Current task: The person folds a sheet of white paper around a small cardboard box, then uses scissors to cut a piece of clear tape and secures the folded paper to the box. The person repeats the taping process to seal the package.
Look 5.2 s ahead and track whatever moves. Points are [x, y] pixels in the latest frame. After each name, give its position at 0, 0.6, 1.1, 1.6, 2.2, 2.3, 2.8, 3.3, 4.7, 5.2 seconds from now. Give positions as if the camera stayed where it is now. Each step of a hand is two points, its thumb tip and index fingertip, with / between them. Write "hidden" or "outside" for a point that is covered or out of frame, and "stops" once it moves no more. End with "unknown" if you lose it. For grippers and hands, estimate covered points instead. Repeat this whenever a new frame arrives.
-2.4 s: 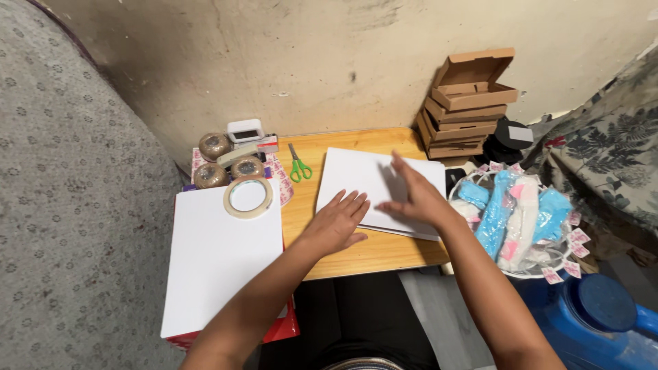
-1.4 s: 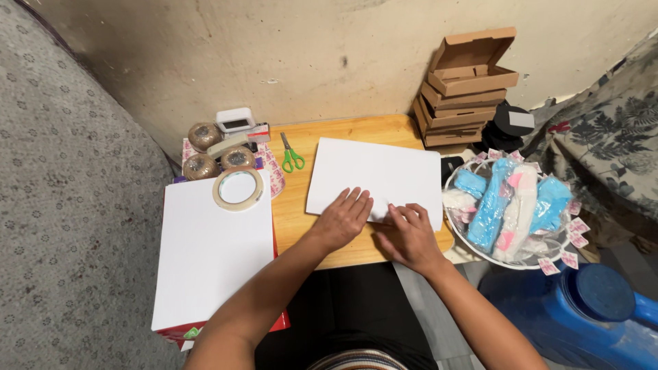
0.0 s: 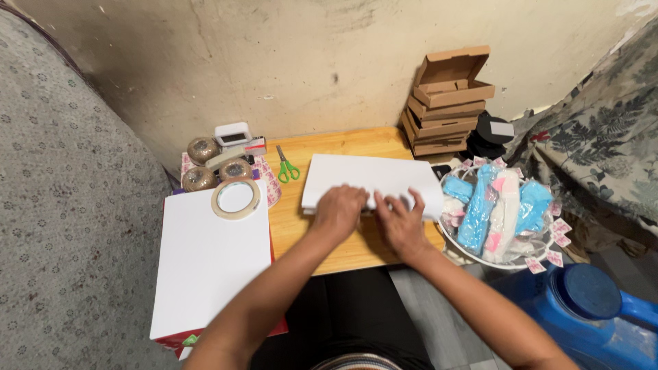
left hand: [359, 205]/[366, 198] [362, 164]/[357, 152] [374, 173]/[357, 170] [368, 170]/[362, 160] [365, 169]/[361, 169] stops
right hand: [380, 214]/[376, 192] [385, 162]/[394, 112] [379, 169]/[399, 110] [377, 166]/[402, 104] [396, 153]/[406, 112] [403, 147]/[398, 133] [392, 150]/[379, 159] [386, 149]/[382, 153] [373, 170]/[388, 157] [404, 159]/[395, 160]

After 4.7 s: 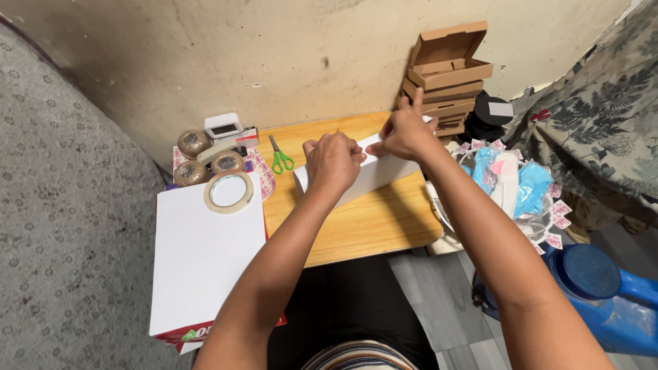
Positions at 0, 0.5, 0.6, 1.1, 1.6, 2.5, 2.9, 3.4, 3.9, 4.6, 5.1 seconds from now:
white paper wrapped around a small box: [366, 169] [367, 166] [367, 165] [369, 166] [373, 156] [365, 160] stops
roll of clear tape: [228, 191] [228, 191] [228, 191] [228, 191] [228, 191] [229, 186] [222, 170] [240, 141] [237, 142] [254, 153] [250, 162]
left hand: [363, 157]/[358, 158] [362, 155]/[356, 156] [362, 155]/[356, 155] [368, 161]/[366, 145] [381, 184]/[374, 120] [255, 215]/[241, 188] [243, 189]/[238, 175] [265, 167]/[256, 154] [267, 166]/[258, 153] [277, 173]/[270, 158] [275, 167]/[266, 159]
right hand: [371, 156]/[386, 143] [402, 144]/[392, 145] [400, 161]/[371, 159] [442, 141]/[451, 111] [433, 145]/[446, 121] [279, 144]/[268, 131] [290, 137]/[284, 127] [265, 150]/[263, 132] [266, 144]/[265, 136] [274, 140]/[276, 135] [276, 143]/[277, 140]

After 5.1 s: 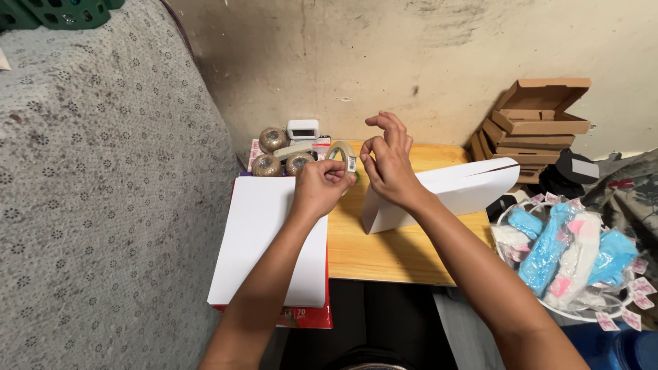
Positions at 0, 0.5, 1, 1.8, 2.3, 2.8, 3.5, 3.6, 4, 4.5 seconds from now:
roll of clear tape: [341, 166] [329, 180] [319, 196] [292, 189] [288, 191] stops
small white barcode label: [352, 163] [341, 166] [329, 170] [287, 160] [283, 159] [287, 161] [295, 163] [294, 164] [295, 170] [296, 178]
left hand: [355, 177]/[347, 167] [343, 176]/[331, 168] [335, 188]/[337, 164] [307, 186]/[297, 146] [306, 186]/[297, 146] [311, 193]/[308, 155] [312, 196]/[310, 148] [311, 196]/[310, 147] [309, 192]/[307, 148] [302, 186]/[298, 146]
right hand: [365, 155]/[368, 152] [360, 155]/[362, 152] [340, 144]/[346, 144] [309, 159]/[308, 154] [301, 161]/[303, 157] [310, 172]/[308, 163] [307, 171]/[316, 153] [307, 167]/[311, 153] [307, 161]/[310, 157] [310, 184]/[309, 179]

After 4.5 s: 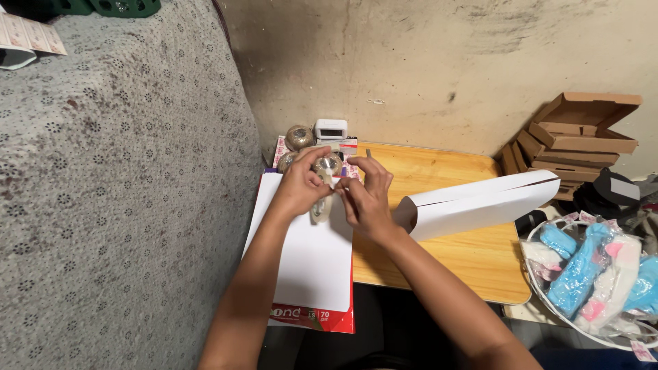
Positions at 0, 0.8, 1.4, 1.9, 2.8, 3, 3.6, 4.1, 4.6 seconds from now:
roll of clear tape: [322, 199] [317, 197] [302, 195] [312, 193] [298, 198] [290, 193] [299, 208] stops
green-handled scissors: [369, 157] [369, 157] [369, 157] [369, 157] [365, 141] [336, 196] [340, 212] [348, 206] [346, 202]
small white barcode label: [336, 184] [294, 126] [101, 102] [114, 103] stops
left hand: [331, 190]/[330, 150] [324, 186]/[314, 154] [314, 188]/[306, 148] [321, 182]/[312, 141] [313, 196]/[314, 151] [305, 188]/[304, 143] [315, 214]/[330, 172] [314, 205]/[330, 167] [311, 202]/[333, 171]
right hand: [340, 190]/[342, 185] [302, 127]/[306, 122] [106, 103]/[142, 98] [365, 133]/[372, 130] [360, 149]/[363, 151] [351, 205]/[354, 202] [359, 216]/[347, 207] [349, 220]/[346, 207] [346, 210]/[340, 201]

